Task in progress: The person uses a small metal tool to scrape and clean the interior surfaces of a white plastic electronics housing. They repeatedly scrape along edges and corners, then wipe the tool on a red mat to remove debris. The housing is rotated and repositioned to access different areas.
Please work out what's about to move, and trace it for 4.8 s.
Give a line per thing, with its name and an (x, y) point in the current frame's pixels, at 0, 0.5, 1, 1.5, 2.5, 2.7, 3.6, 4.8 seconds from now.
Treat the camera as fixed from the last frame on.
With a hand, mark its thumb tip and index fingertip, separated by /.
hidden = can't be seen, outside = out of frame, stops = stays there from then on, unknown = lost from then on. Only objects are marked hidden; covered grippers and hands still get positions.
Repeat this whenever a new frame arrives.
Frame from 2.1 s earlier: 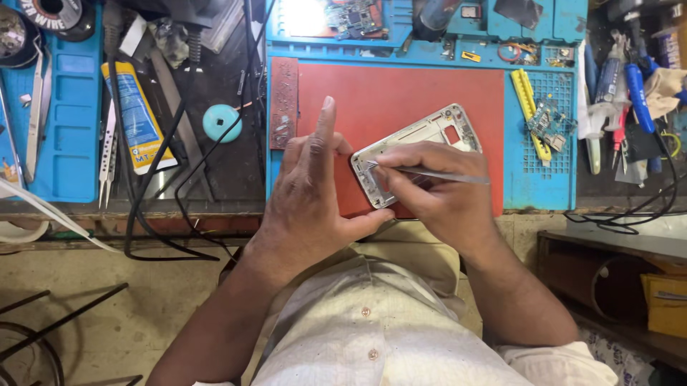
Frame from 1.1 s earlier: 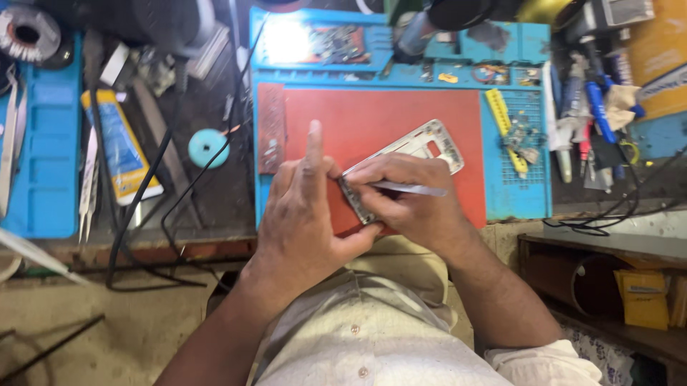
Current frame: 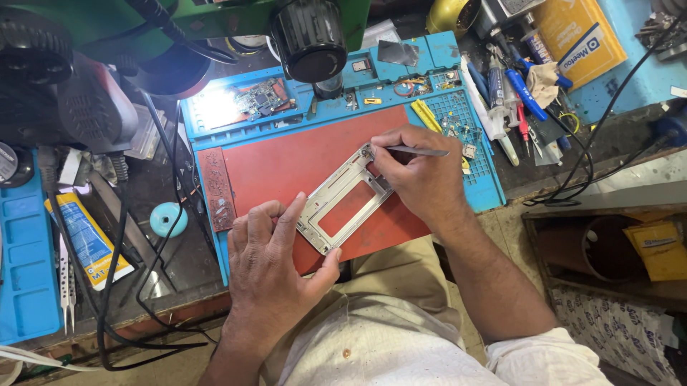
thin metal scraping tool: (409, 150) (359, 191) (316, 238) (361, 182) (327, 224) (314, 237) (385, 151) (326, 227)
left hand: (332, 256)/(299, 195) (332, 250)/(257, 179) (320, 247)/(248, 179) (333, 248)/(254, 177) (327, 251)/(256, 178) (329, 253)/(255, 180) (330, 248)/(256, 177) (328, 258)/(256, 179)
right hand: (376, 146)/(378, 139) (343, 180)/(343, 167) (307, 227)/(302, 208) (331, 183)/(329, 179) (325, 209)/(322, 190) (310, 224)/(305, 205) (355, 160)/(351, 157) (314, 214)/(315, 205)

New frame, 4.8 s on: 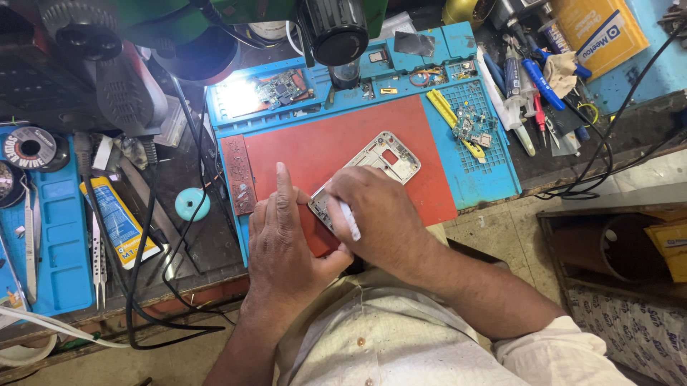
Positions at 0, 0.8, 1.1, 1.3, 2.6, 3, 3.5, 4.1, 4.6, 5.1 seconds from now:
thin metal scraping tool: (346, 214) (379, 232) (377, 219) (364, 179) (372, 199) (378, 196) (373, 203) (365, 208) (370, 210) (361, 203)
right hand: (334, 202)/(334, 193) (345, 236)/(337, 225) (339, 226)/(334, 217) (329, 203)/(331, 199) (346, 212)/(341, 197) (363, 204)/(353, 196) (352, 210)/(347, 195) (345, 212)/(344, 202) (350, 216)/(347, 208) (341, 214)/(342, 206)

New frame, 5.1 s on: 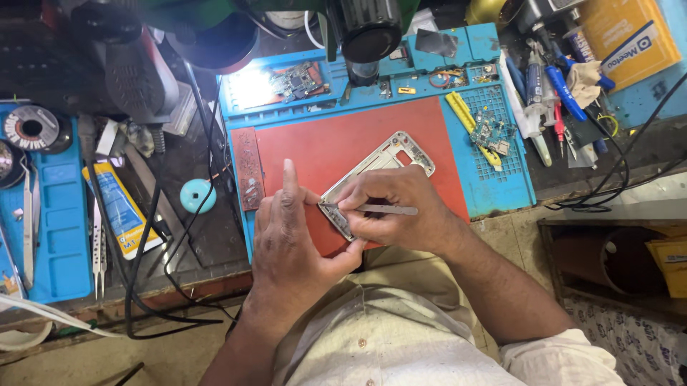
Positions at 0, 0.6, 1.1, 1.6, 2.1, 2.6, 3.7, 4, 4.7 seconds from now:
thin metal scraping tool: (371, 208) (374, 197) (409, 172) (454, 142) (446, 148) (436, 159) (436, 156) (443, 159) (475, 195)
left hand: (358, 243)/(289, 161) (355, 243)/(293, 163) (358, 242)/(328, 183) (358, 242)/(328, 183) (357, 241)/(326, 182) (374, 237)/(338, 170) (376, 227)/(331, 155) (379, 228)/(330, 154) (380, 233)/(334, 157)
right hand: (351, 218)/(352, 210) (350, 206)/(351, 193) (380, 173)/(383, 167) (420, 136)/(423, 132) (417, 138)/(426, 135) (412, 147)/(422, 139) (411, 154)/(422, 148) (420, 145)/(426, 139) (447, 173)/(457, 171)

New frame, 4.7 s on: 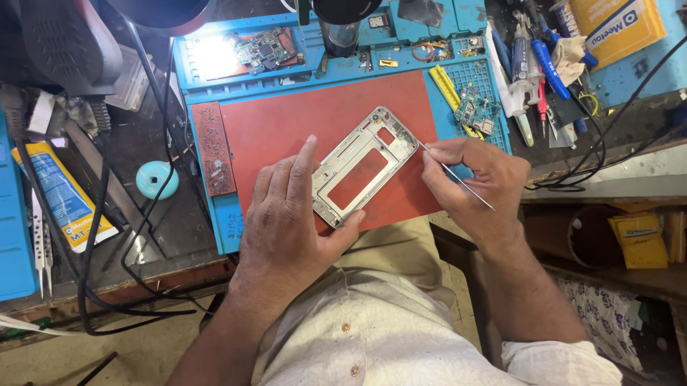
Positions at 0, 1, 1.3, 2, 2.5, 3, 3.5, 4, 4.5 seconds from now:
thin metal scraping tool: (456, 177) (435, 134) (427, 113) (434, 128) (424, 120) (413, 125) (432, 149) (463, 173) (430, 140)
left hand: (359, 217)/(309, 137) (358, 217)/(310, 137) (356, 215)/(309, 135) (359, 213)/(309, 136) (356, 214)/(308, 138) (354, 213)/(308, 137) (356, 210)/(309, 137) (356, 210)/(307, 137) (378, 261)/(343, 188)
right hand: (428, 154)/(438, 152) (400, 120)/(403, 116) (393, 112)/(398, 112) (398, 114)/(403, 113) (389, 112)/(395, 110) (393, 120)/(399, 115) (406, 135)/(411, 134) (431, 152)/(436, 151) (393, 131)/(399, 124)

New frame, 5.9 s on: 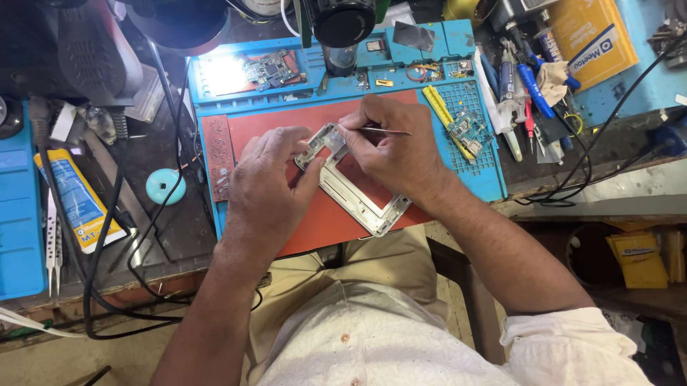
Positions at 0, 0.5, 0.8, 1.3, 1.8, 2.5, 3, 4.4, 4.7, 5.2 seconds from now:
white phone housing frame: (354, 180) (350, 179) (352, 179) (353, 181) (347, 201) (352, 198) stops
thin metal scraping tool: (376, 130) (425, 178) (455, 213) (457, 220) (441, 188) (415, 179) (359, 178) (347, 189) (341, 181) (338, 183)
left hand: (325, 160)/(307, 135) (326, 159)/(305, 142) (326, 159)/(305, 143) (362, 215)/(358, 140) (342, 239)/(318, 164) (314, 237)/(254, 136) (316, 235)/(249, 135) (313, 235)/(246, 130) stops
right hand: (344, 126)/(359, 128) (388, 168)/(398, 168) (415, 196)/(426, 196) (421, 203)/(427, 200) (411, 185)/(409, 179) (384, 177)/(378, 173) (329, 184)/(329, 178) (327, 201)/(315, 192) (319, 189)/(320, 184) (317, 192)/(314, 184)

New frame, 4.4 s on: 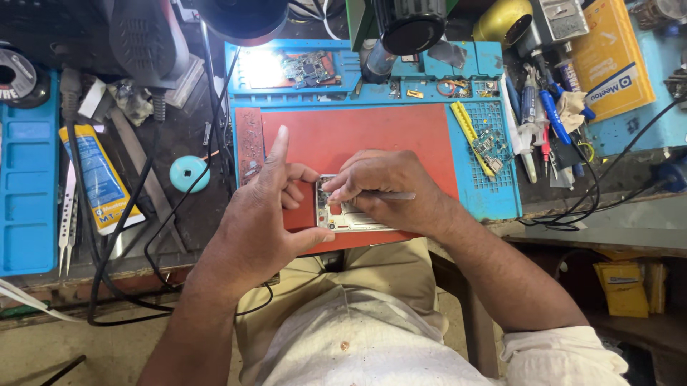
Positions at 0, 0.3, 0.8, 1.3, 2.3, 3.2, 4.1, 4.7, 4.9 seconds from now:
thin metal scraping tool: (372, 194) (367, 185) (364, 187) (363, 182) (358, 179) (363, 192) (466, 198) (449, 195) (425, 169)
left hand: (333, 237)/(279, 126) (334, 239)/(278, 130) (330, 239)/(278, 130) (329, 237)/(281, 130) (326, 241)/(282, 132) (320, 237)/(290, 128) (327, 235)/(298, 132) (338, 242)/(315, 157) (343, 244)/(313, 180)
right hand: (351, 204)/(342, 193) (344, 192)/(347, 187) (341, 194)/(340, 186) (340, 189)/(340, 184) (331, 182)/(337, 182) (343, 191)/(348, 186) (434, 184)/(440, 184) (423, 176)/(431, 176) (402, 158)/(410, 157)

